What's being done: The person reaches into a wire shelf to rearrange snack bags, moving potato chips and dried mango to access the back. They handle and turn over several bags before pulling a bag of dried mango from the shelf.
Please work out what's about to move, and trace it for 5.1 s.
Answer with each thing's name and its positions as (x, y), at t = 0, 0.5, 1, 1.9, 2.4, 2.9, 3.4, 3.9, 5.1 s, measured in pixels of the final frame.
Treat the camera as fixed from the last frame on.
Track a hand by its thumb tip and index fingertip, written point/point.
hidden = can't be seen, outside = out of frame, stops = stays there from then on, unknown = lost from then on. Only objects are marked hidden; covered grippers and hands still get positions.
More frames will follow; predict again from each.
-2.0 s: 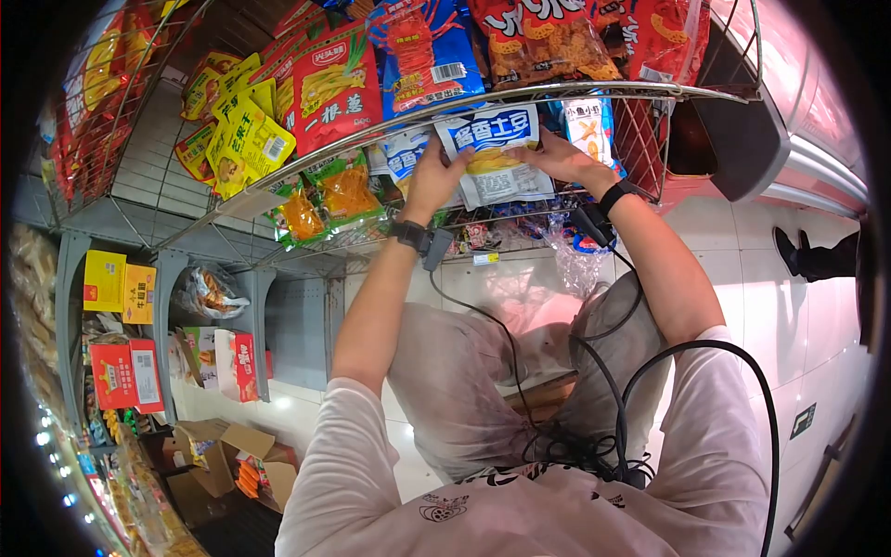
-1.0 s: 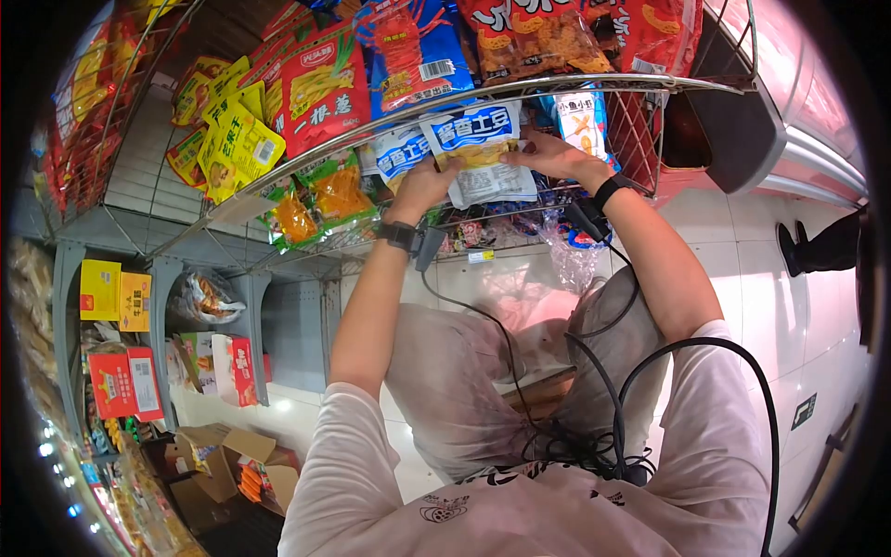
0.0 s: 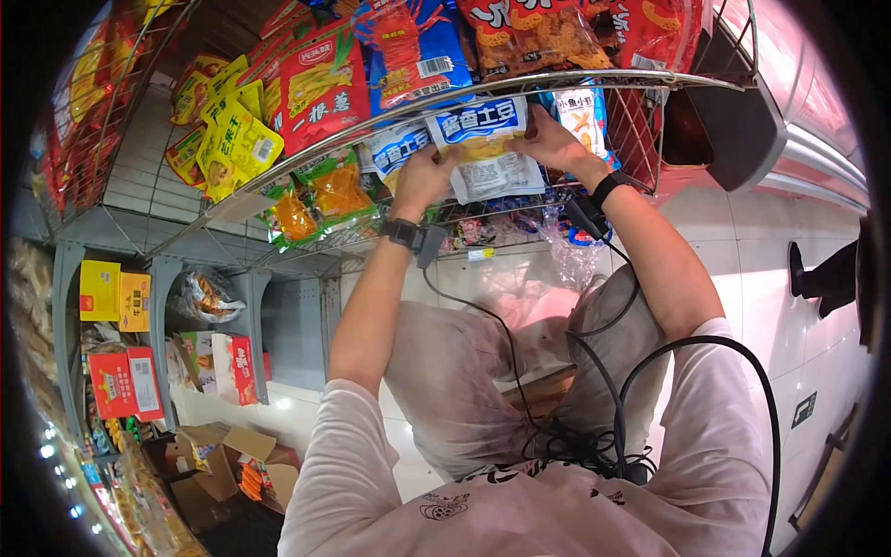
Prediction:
left hand: (459, 152)/(443, 149) (456, 146)/(443, 135) (452, 143)/(443, 137) (385, 155)/(360, 152) (421, 169)/(401, 165) (417, 184)/(397, 174) (419, 187)/(404, 172) (402, 169)/(395, 175) (463, 188)/(451, 187)
right hand: (507, 145)/(524, 115) (506, 152)/(507, 129) (502, 146)/(507, 126) unknown

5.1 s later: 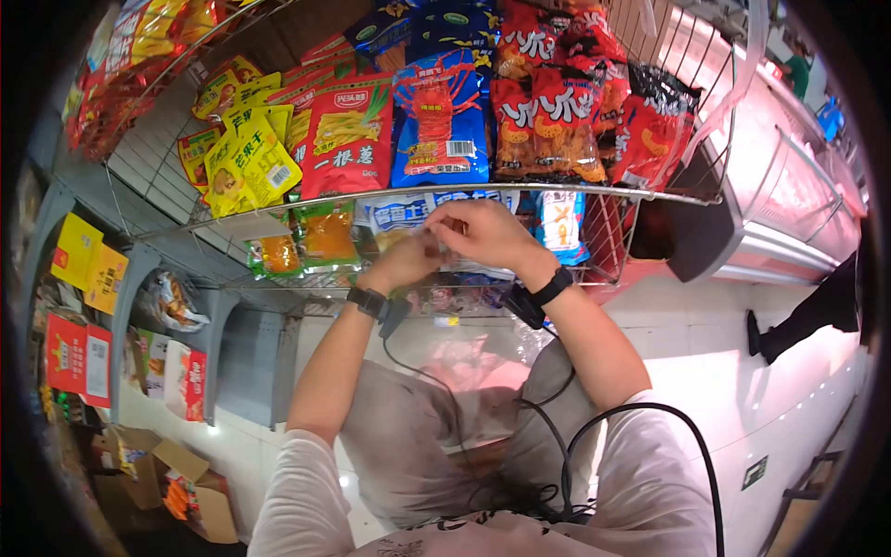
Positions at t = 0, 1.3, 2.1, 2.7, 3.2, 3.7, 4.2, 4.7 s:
red octopus snack bag: (565, 125) (561, 105) (670, 112) (650, 119) (614, 121) stops
left hand: (452, 258)/(439, 255) (461, 265)/(452, 278) stops
right hand: (441, 232)/(434, 224) (593, 128)/(581, 113) (696, 156)/(691, 138) (660, 173)/(675, 161) (546, 146)/(553, 130) (493, 116)/(525, 78) (496, 113)/(516, 94) (482, 145)/(517, 158)

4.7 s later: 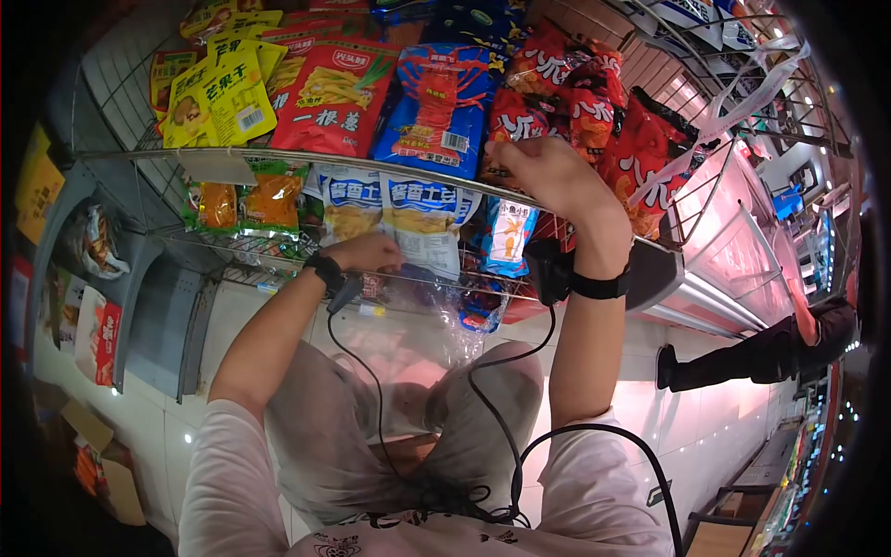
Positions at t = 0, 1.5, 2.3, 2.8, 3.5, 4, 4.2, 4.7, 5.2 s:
red octopus snack bag: (518, 132) (519, 108) (512, 105) (507, 122) (503, 136) (503, 127) (503, 126) (502, 123) (542, 93)
right hand: (492, 148)/(511, 168) (509, 140)/(516, 150) (511, 148)/(508, 147) (504, 163)/(508, 164) (497, 145)/(523, 109) (513, 139)/(522, 134) (510, 138)/(533, 120) (506, 144)/(519, 144) (543, 119)/(568, 109)

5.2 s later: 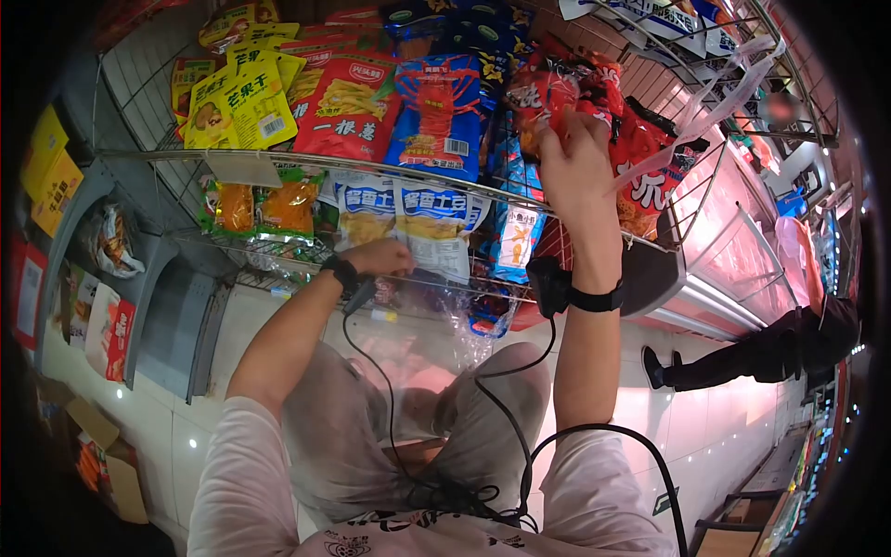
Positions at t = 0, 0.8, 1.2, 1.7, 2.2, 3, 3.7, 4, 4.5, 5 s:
red octopus snack bag: (643, 178) (643, 178) (648, 178) (640, 175) (546, 141) (535, 142) (532, 136) (534, 131) (529, 143) (529, 143)
red octopus snack bag: (543, 104) (516, 140) (516, 140) (516, 140) (516, 140) (516, 140) hidden hidden hidden hidden
red and black snack bag: hidden hidden hidden hidden (643, 171) (643, 171) (643, 171) (636, 162) (627, 151) (595, 134)
right hand: (545, 128)/(568, 118) (554, 149)/(552, 140) (658, 155)/(723, 152) (659, 176)/(707, 150) (546, 145)/(563, 111) (555, 151)/(553, 119) (548, 153)/(544, 143) (543, 151)/(546, 130) (573, 140)/(593, 127) (565, 141)/(575, 129)

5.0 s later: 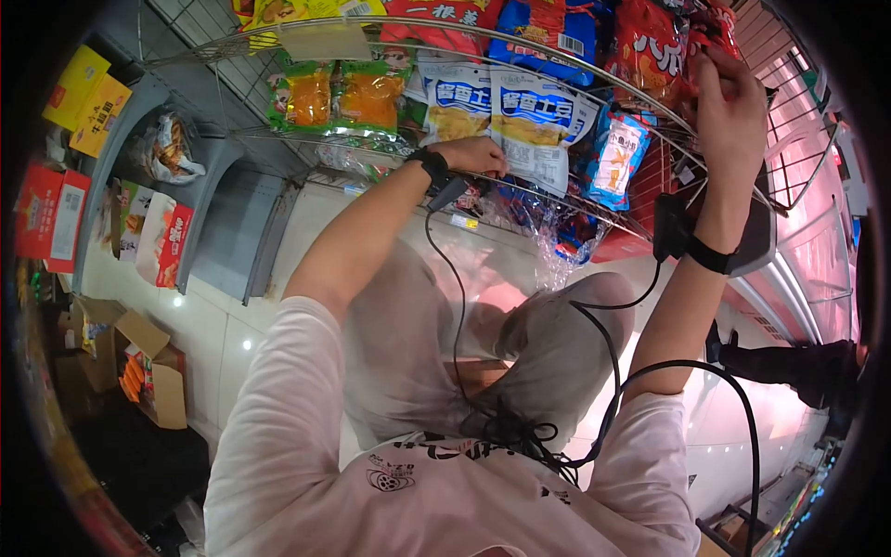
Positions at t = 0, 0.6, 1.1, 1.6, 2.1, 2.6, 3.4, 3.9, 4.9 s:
red and black snack bag: (717, 70) (726, 95) (725, 117) stops
left hand: (503, 169)/(499, 175) (508, 169)/(500, 175) (506, 167)/(497, 173) (482, 109)/(475, 92) (497, 122)/(500, 100) (498, 119)/(499, 96) (488, 121)/(489, 98) stops
right hand: (695, 62)/(702, 55) (683, 115)/(687, 111) (531, 199)/(530, 198) (547, 144)/(556, 144) (557, 142)/(566, 133) (556, 147)/(574, 137) (541, 146)/(550, 146) (546, 148)/(553, 137) (548, 153)/(553, 141)

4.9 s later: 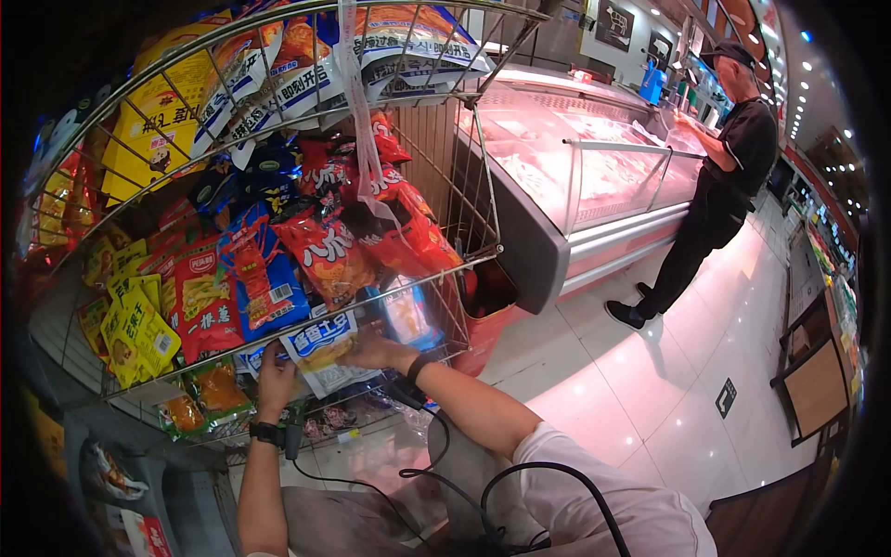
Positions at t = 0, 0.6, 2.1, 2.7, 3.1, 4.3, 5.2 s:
left hand: (291, 361)/(282, 344) (290, 363)/(282, 343) (294, 363)/(284, 343) (299, 361)/(284, 342) (288, 360)/(278, 344) (288, 397)/(289, 384) (140, 349)/(137, 338)
right hand: (339, 362)/(343, 344) (335, 372)/(355, 339) (344, 367)/(347, 342) (351, 377)/(345, 356) (341, 368)/(341, 345) (358, 373)/(361, 340) (330, 368)/(334, 370)

